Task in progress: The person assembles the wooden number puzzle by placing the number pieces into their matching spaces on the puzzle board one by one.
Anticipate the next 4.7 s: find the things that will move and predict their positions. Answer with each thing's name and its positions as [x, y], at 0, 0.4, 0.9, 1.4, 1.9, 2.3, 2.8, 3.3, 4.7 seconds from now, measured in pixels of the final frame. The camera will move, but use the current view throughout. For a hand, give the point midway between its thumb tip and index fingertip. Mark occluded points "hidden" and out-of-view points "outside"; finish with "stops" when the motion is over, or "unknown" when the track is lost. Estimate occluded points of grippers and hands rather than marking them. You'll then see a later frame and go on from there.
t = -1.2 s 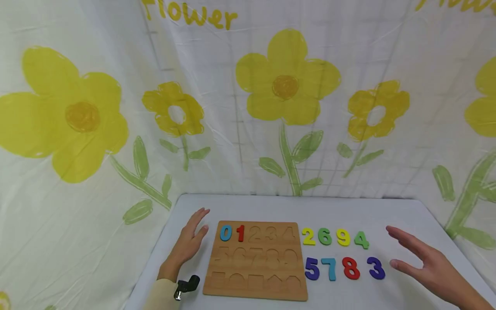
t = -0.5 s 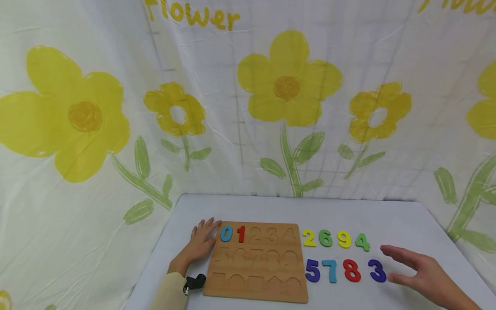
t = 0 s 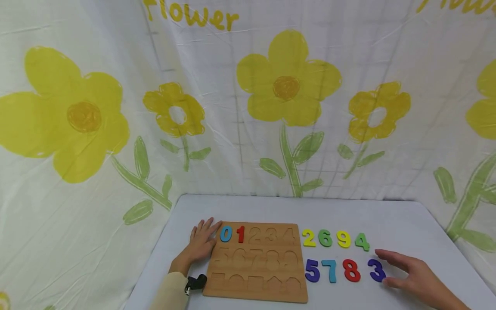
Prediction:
purple number 3 piece: [377, 270] [377, 270] [376, 269] [358, 258] [334, 237] [310, 228] [283, 231] [274, 233] [271, 236]
right hand: [373, 267] [371, 269] [371, 269] [353, 259] [330, 235] [306, 226] [279, 231] [269, 233] [270, 234]

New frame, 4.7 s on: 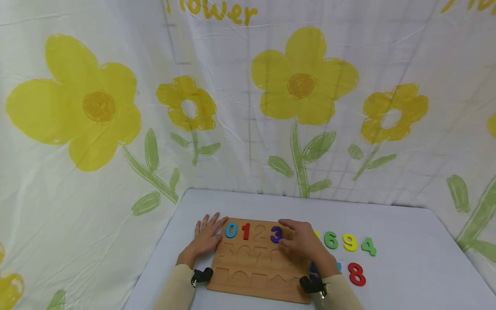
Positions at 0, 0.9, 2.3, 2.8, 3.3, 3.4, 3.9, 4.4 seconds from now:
red number 8 piece: [357, 274] [357, 274] [357, 274] [357, 274] [357, 274] [357, 274] [358, 274] [347, 267]
right hand: [276, 232] [308, 245] [357, 273] [354, 275] [353, 275] [352, 275] [353, 273] [342, 266]

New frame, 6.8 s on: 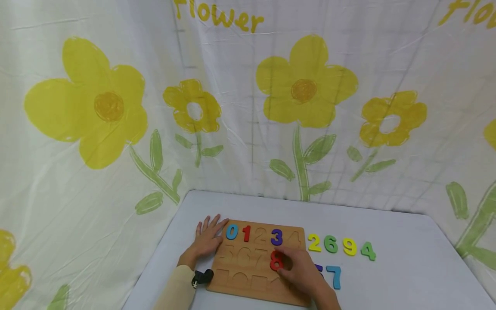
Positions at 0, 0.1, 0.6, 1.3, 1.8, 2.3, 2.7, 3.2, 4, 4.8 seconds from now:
light blue number 7 piece: [336, 276] [336, 276] [336, 276] [336, 276] [336, 276] [336, 276] [336, 276] [335, 276] [332, 270] [298, 254]
right hand: [271, 260] [271, 260] [278, 260] [316, 260] [334, 267] [336, 274] [332, 275] [329, 278] [326, 272] [293, 253]

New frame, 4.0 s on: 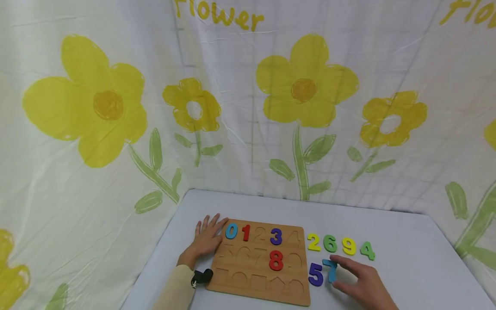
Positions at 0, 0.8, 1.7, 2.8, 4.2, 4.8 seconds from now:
light blue number 7 piece: [331, 270] [297, 253] [268, 254] [260, 256] stops
right hand: [326, 272] [293, 253] [263, 254] [253, 258] [286, 258] [316, 266]

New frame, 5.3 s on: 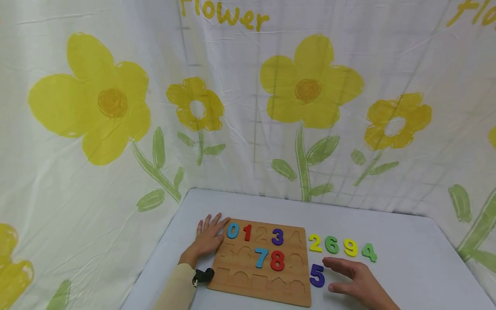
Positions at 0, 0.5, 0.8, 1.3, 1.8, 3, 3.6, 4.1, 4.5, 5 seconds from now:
purple number 5 piece: [317, 276] [317, 276] [317, 276] [316, 276] [317, 276] [270, 246] [244, 244] [230, 249] [228, 252] [227, 253]
right hand: [321, 272] [316, 276] [314, 278] [312, 278] [313, 275] [267, 244] [242, 242] [227, 247] [223, 251] [221, 253]

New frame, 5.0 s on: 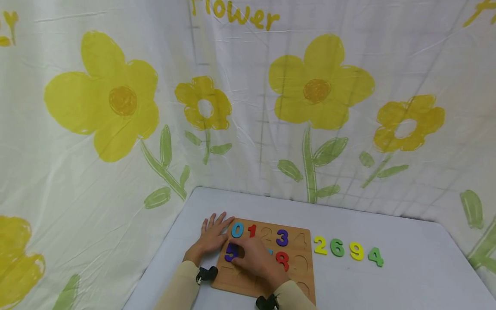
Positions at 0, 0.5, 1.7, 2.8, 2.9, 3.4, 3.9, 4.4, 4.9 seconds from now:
right hand: [226, 252] [226, 252] [265, 249] [351, 253] [358, 254] [380, 255] [380, 256] [375, 259] [372, 257]

